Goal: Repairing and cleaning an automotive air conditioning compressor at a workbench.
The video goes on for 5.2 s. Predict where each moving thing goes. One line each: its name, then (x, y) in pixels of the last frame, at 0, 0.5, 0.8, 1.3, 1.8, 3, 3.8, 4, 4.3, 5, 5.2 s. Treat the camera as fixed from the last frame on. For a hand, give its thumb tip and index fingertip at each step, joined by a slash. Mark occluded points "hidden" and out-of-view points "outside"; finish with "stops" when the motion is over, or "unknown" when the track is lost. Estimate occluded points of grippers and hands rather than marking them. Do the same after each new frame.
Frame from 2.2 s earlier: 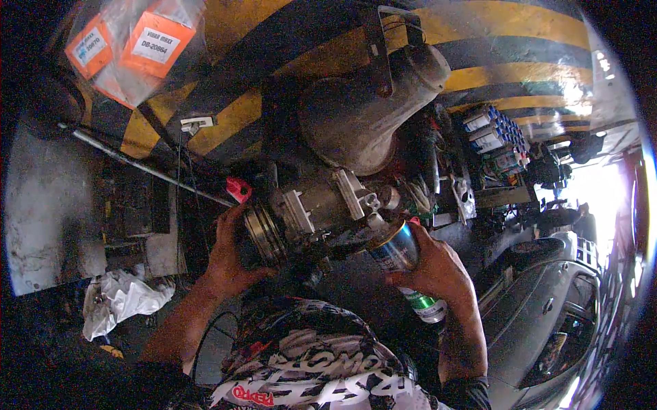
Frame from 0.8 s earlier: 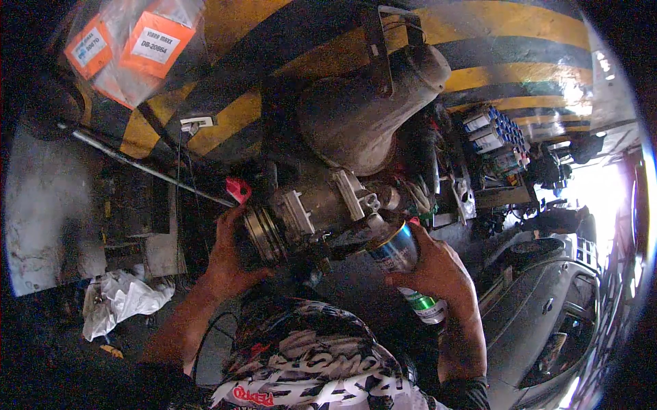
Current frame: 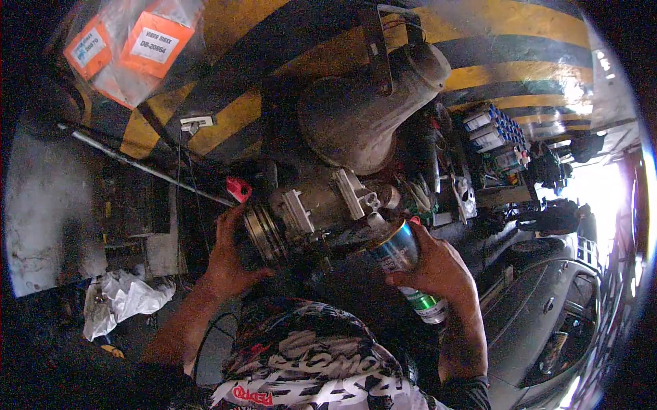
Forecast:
metal AC compressor with pulley: (308, 214) (298, 203) (279, 206) (283, 209) (291, 205) (295, 203) (304, 205) (296, 203) (294, 204) (334, 192) (327, 194)
oil can with yellow top and white spout: (407, 266) (386, 253) (437, 226) (424, 141) (440, 146) stops
left hand: (271, 274)/(242, 205) (244, 239)/(227, 202) (217, 213)/(240, 204) (218, 193)/(248, 190) (240, 186)/(264, 196) (214, 196)/(231, 191) (235, 201)/(252, 197) (226, 200)/(238, 192) (237, 220)/(231, 199) (269, 173)/(290, 171) (259, 179)/(262, 183)
right hand: (389, 282)/(415, 221) (378, 275)/(401, 220) (428, 246)/(458, 195) (417, 144)/(444, 130) (441, 158)/(459, 145) (343, 198)/(339, 174) (350, 198)/(347, 177) (351, 199)/(344, 176) (347, 195)/(342, 176) (382, 181)/(379, 169) (372, 182)/(365, 172)

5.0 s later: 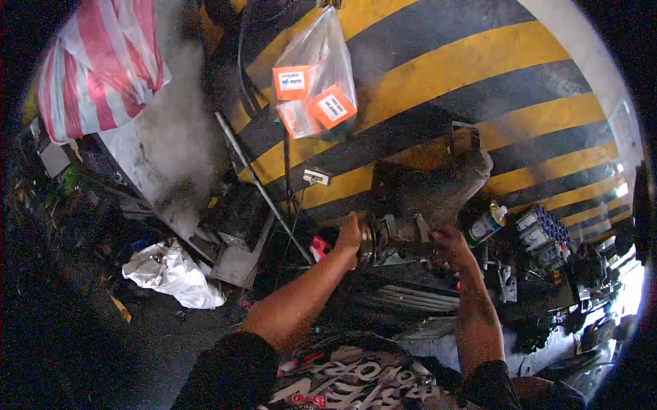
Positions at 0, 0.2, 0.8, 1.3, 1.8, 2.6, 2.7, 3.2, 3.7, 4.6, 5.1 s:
metal AC compressor with pulley: (399, 241) (395, 241) (391, 245) (389, 240) (389, 236) (386, 239) (384, 240) (380, 239) stops
left hand: (360, 215)/(371, 222) (352, 217)/(350, 225) (354, 214)/(353, 224) (349, 230)/(344, 226) (349, 231)/(340, 223) (339, 219)/(338, 230) (337, 221)/(334, 225) (346, 248)/(338, 227) (333, 216)/(350, 227) (324, 228)/(333, 224) (326, 225)/(332, 229)
right hand: (434, 237)/(432, 232) (426, 236)/(423, 231) (426, 243)/(426, 237) (422, 235)/(420, 227) (425, 229)/(421, 226) (422, 236)/(420, 237) (420, 238)/(418, 237) (416, 234)/(416, 232) (416, 231)/(416, 234) (419, 222)/(413, 229) (413, 231)/(413, 230)

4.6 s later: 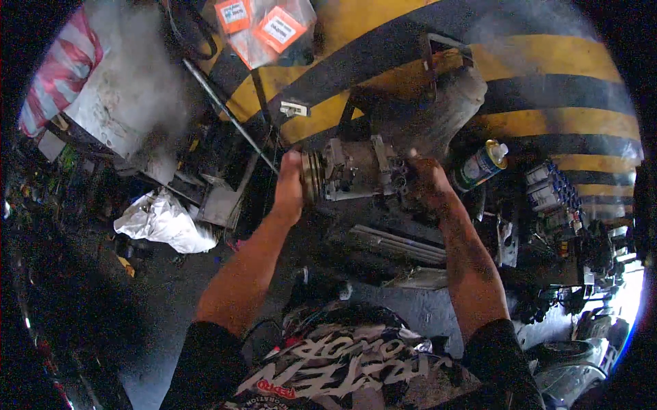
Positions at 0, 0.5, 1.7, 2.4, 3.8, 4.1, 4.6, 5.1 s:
metal AC compressor with pulley: (356, 170) (355, 172) (356, 169) (348, 171) (356, 170) (345, 171) stops
left hand: (288, 153)/(306, 152) (297, 153)/(309, 159) (303, 163)/(307, 150) (297, 141)/(322, 159) (308, 172)/(308, 150) (295, 144)/(317, 162) (301, 166)/(308, 156) (297, 150)/(316, 156)
right hand: (407, 157)/(402, 165) (397, 166)/(400, 166) (400, 162)/(399, 164) (391, 160)/(392, 163) (401, 160)/(402, 165) (406, 153)/(400, 160) (395, 160)/(397, 169) (392, 162)/(395, 170)

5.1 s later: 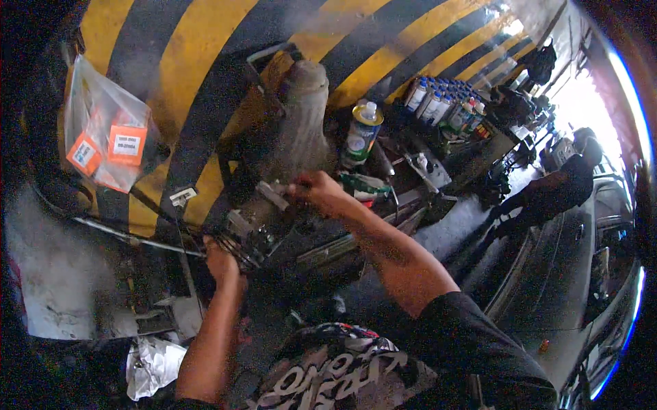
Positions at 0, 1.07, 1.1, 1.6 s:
metal AC compressor with pulley: (255, 222) (267, 221) (266, 221) (271, 223)
left hand: (209, 235)/(228, 227) (208, 229)/(237, 227) (208, 231)/(237, 227) (212, 247)/(236, 241)

